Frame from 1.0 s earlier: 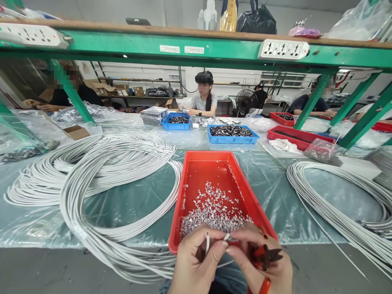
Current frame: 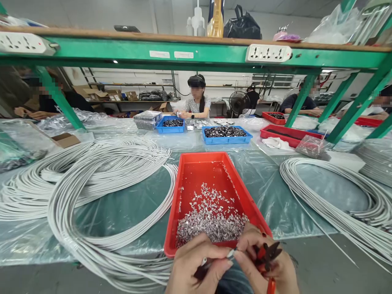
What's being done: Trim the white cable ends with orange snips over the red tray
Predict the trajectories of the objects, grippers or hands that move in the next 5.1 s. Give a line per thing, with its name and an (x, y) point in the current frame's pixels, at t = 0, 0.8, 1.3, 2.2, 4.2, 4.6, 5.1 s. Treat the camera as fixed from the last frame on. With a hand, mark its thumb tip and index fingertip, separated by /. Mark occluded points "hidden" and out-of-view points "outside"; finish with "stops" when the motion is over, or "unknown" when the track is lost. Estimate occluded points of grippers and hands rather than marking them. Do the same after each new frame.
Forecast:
orange snips: (266, 261) (274, 249) (260, 231) (233, 204) (259, 249) (234, 225) (237, 223)
bunch of white cables: (205, 261) (210, 247) (215, 245) (236, 284) (205, 246) (222, 242) (221, 237)
left hand: (227, 259)/(231, 259) (223, 240)/(225, 248) (229, 250)/(234, 268) (247, 284)/outside (209, 236)/(209, 266) (219, 238)/(224, 253) (223, 239)/(220, 251)
right hand: (234, 249)/(238, 256) (238, 242)/(240, 240) (234, 255)/(237, 251) (230, 208)/(228, 201) (248, 255)/(240, 228) (225, 224)/(232, 252) (226, 224)/(230, 248)

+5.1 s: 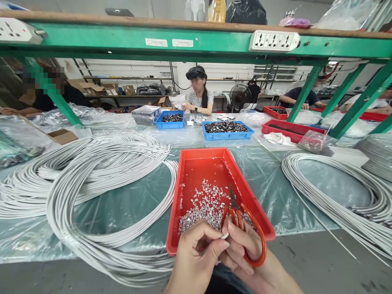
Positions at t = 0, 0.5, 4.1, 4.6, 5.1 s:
orange snips: (241, 222) (252, 230) hidden hidden (249, 241)
bunch of white cables: (224, 237) (228, 245) (204, 225) (203, 221) (209, 232)
left hand: (226, 239)/(223, 250) (222, 243)/(228, 262) (220, 235)/(218, 243) (221, 234)/(217, 241) (221, 250)/(227, 265)
right hand: (230, 224)/(234, 248) (224, 231)/(230, 244) unknown

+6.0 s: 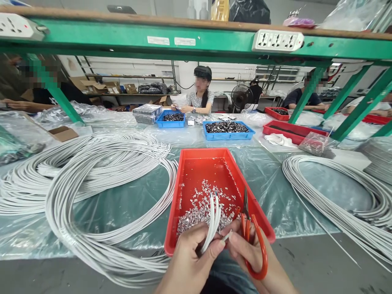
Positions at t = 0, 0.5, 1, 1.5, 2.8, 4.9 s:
orange snips: (250, 233) (252, 245) (247, 235) (249, 237) (261, 244) hidden
bunch of white cables: (212, 227) (208, 241) (198, 240) (203, 236) (196, 227) (202, 228)
left hand: (224, 238)/(224, 250) (224, 251)/(218, 259) (214, 255)/(210, 259) (218, 253)/(217, 265) (209, 244)/(214, 254) (222, 233)/(219, 243)
right hand: (228, 229)/(225, 238) (223, 241)/(226, 253) (221, 241)/(222, 239) (221, 247)/(221, 251) (226, 235)/(227, 246) unknown

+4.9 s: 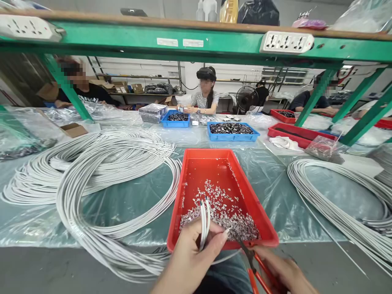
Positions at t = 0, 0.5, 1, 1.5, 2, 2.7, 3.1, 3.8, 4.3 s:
orange snips: hidden hidden (264, 264) (255, 235) (250, 219) (250, 231) (251, 224) (247, 230) (243, 203)
bunch of white cables: (205, 227) (211, 228) (214, 233) (219, 232) (215, 228) (214, 219) (213, 217) (215, 223) (213, 219)
left hand: (224, 233)/(222, 242) (230, 240)/(224, 245) (220, 252)/(220, 269) (234, 244)/(230, 261) (238, 240)/(230, 246) (234, 227)/(227, 235) (229, 226)/(222, 238) (227, 241)/(230, 253) (230, 229)/(222, 238)

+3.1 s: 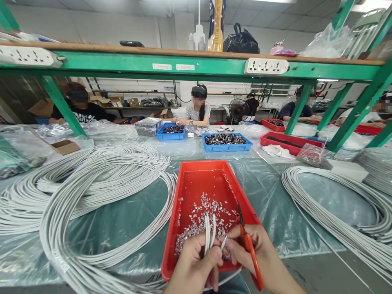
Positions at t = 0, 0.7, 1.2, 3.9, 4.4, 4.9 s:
orange snips: (247, 241) (243, 248) (239, 218) hidden hidden (259, 255)
bunch of white cables: (209, 235) (211, 243) (209, 237) (196, 240) (200, 243) (197, 240)
left hand: (225, 245)/(219, 258) (223, 262)/(228, 276) (226, 248)/(219, 259) (220, 241)/(222, 246) (225, 248)/(226, 261) (219, 245)/(222, 258)
right hand: (225, 242)/(225, 245) (217, 260)/(217, 262) (232, 220)/(238, 227) unknown

